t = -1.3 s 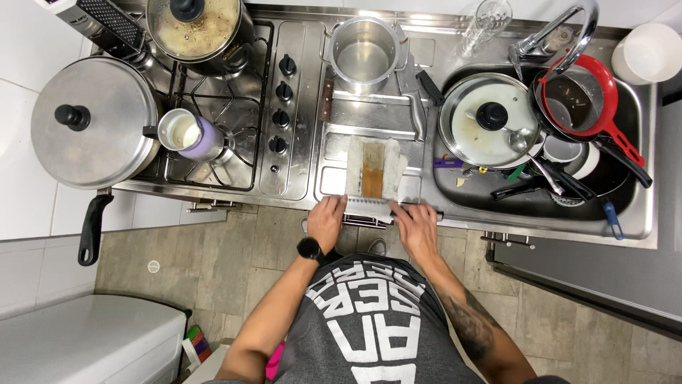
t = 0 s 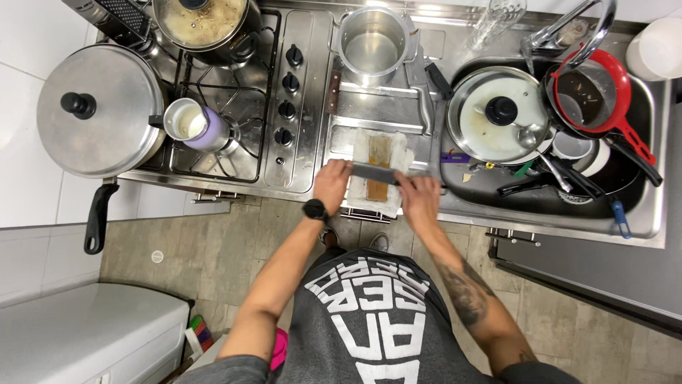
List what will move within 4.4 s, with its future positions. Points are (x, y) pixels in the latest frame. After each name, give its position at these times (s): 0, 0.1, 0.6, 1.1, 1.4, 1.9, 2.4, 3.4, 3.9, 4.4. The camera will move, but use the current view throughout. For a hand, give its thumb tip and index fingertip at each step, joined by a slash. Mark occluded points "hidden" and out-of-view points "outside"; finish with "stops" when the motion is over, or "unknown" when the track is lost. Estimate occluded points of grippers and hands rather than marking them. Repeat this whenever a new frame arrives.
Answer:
large kitchen knife with black handle: (390, 176) (385, 186) (394, 185) (409, 189) (426, 225) (386, 172) (384, 183) (423, 214) (425, 193) (423, 202)
left hand: (348, 172)/(351, 166) (339, 184)/(343, 176) (348, 185)/(352, 178) (375, 186)/(375, 169) (391, 219)/(395, 198) (342, 177)/(345, 158) (379, 198)/(378, 177) (399, 236)/(408, 211) (401, 214)/(405, 185) (401, 225)/(405, 192)
right hand: (397, 188)/(393, 174) (394, 197)/(389, 184) (402, 197)/(397, 184) (416, 209)/(416, 196) (434, 245)/(435, 230) (394, 185)/(390, 171) (398, 195)/(394, 180) (436, 227)/(432, 212) (438, 206)/(435, 192) (435, 223)/(433, 207)

